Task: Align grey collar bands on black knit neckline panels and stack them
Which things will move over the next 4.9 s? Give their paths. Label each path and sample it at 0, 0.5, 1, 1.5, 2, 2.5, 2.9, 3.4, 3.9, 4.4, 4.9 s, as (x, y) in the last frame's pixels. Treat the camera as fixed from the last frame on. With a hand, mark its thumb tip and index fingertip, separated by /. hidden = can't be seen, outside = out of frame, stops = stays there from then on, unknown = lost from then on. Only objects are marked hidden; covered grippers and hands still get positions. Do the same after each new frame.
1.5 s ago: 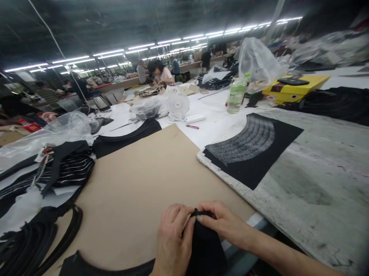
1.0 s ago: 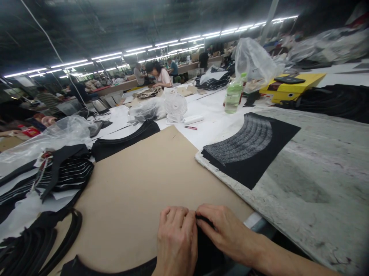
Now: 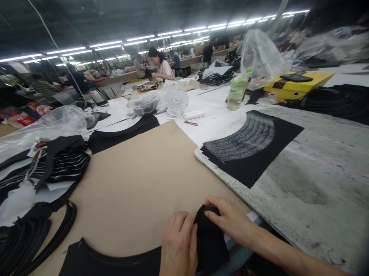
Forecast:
black neckline panel with collar band: (138, 265) (144, 265) (148, 262) (148, 261) (150, 260) (153, 259) (163, 253) (169, 248) (169, 249) (166, 249) (204, 248)
left hand: (192, 224)/(198, 216) (193, 231)/(204, 214) (192, 231)/(202, 210) (192, 235)/(203, 211) (193, 234)/(203, 210) (194, 232)/(203, 209) (193, 230)/(201, 210) (195, 221)/(205, 205) (195, 223)/(206, 205) (194, 223)/(205, 206) (192, 215)/(205, 203)
right hand: (206, 211)/(204, 214) (211, 206)/(202, 207) (209, 203)/(204, 209) (209, 205)/(207, 209) (210, 204)/(210, 209) (210, 204)/(210, 209) (214, 209)/(213, 210) (220, 216)/(209, 209) (221, 216)/(209, 208) (220, 216)/(209, 208) (223, 218)/(210, 208)

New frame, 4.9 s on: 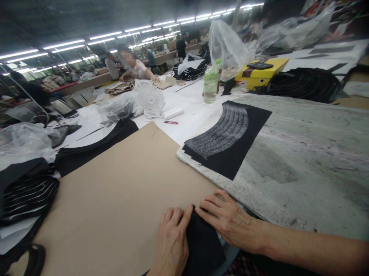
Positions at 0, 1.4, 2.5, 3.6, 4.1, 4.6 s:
black neckline panel with collar band: (193, 257) (183, 261) (174, 263) (148, 271) outside outside
left hand: (179, 223)/(192, 205) (183, 200)/(185, 209) (185, 198)/(183, 207) (186, 216)/(190, 209) (188, 239)/(197, 217) (188, 243)/(196, 215)
right hand: (210, 218)/(196, 211) (208, 217)/(195, 210) (210, 217)/(195, 210) (202, 209)/(194, 200) (194, 204)/(197, 204) (193, 204)/(198, 205)

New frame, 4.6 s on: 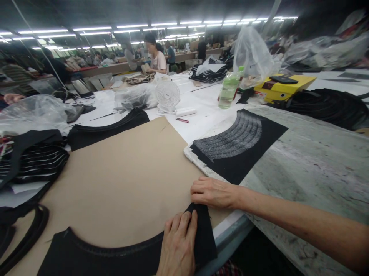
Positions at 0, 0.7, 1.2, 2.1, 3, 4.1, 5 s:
left hand: (183, 236)/(196, 211) (187, 231)/(196, 215) (191, 232)/(198, 217) (196, 233)/(203, 230) (199, 239)/(203, 225) stops
right hand: (195, 201)/(198, 202) (198, 204)/(200, 205) (195, 203)/(200, 205) (197, 204)/(202, 207) (197, 210)/(201, 212) (200, 207)/(203, 208) (194, 205)/(199, 207)

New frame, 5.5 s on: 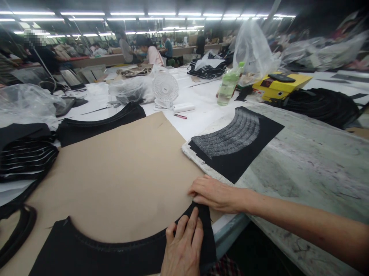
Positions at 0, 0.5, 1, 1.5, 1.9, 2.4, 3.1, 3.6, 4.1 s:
black neckline panel with collar band: (127, 258) (133, 253) (137, 251) (136, 250) (137, 250) (145, 247) (148, 246) (152, 244) (157, 241)
left hand: (193, 235)/(201, 220) (180, 235)/(194, 213) (180, 231)/(192, 210) (180, 232)/(192, 210) (180, 230)/(194, 208) (181, 226)/(190, 208) (181, 221)/(191, 206) (185, 213)/(195, 202) (192, 205)/(201, 201)
right hand: (196, 200)/(191, 200) (198, 204)/(195, 204) (202, 201)/(198, 205) (200, 202)/(199, 204) (202, 203)/(203, 206) (208, 212)/(201, 210) (212, 215)/(202, 206) (211, 217)/(203, 209) (213, 218)/(203, 208)

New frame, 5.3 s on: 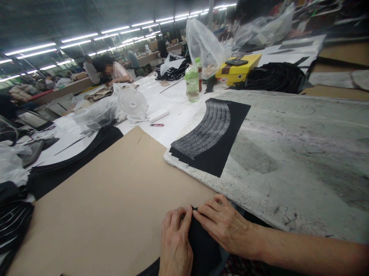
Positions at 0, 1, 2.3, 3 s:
black neckline panel with collar band: (153, 271) outside outside outside
left hand: (181, 228)/(192, 207) (177, 232)/(189, 213) (176, 235)/(188, 216) (184, 244)/(185, 220)
right hand: (205, 223)/(192, 213) (204, 223)/(193, 215) (200, 222)/(187, 214) (198, 219)/(186, 207)

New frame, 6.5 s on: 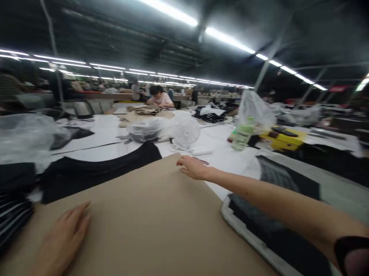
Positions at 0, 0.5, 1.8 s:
black neckline panel with grey streaks: (283, 207) (274, 211) outside
left hand: (88, 211)/(91, 199) (230, 266)/(227, 243) (273, 258)/(267, 240)
right hand: (184, 169)/(180, 166) outside/(316, 260) unknown

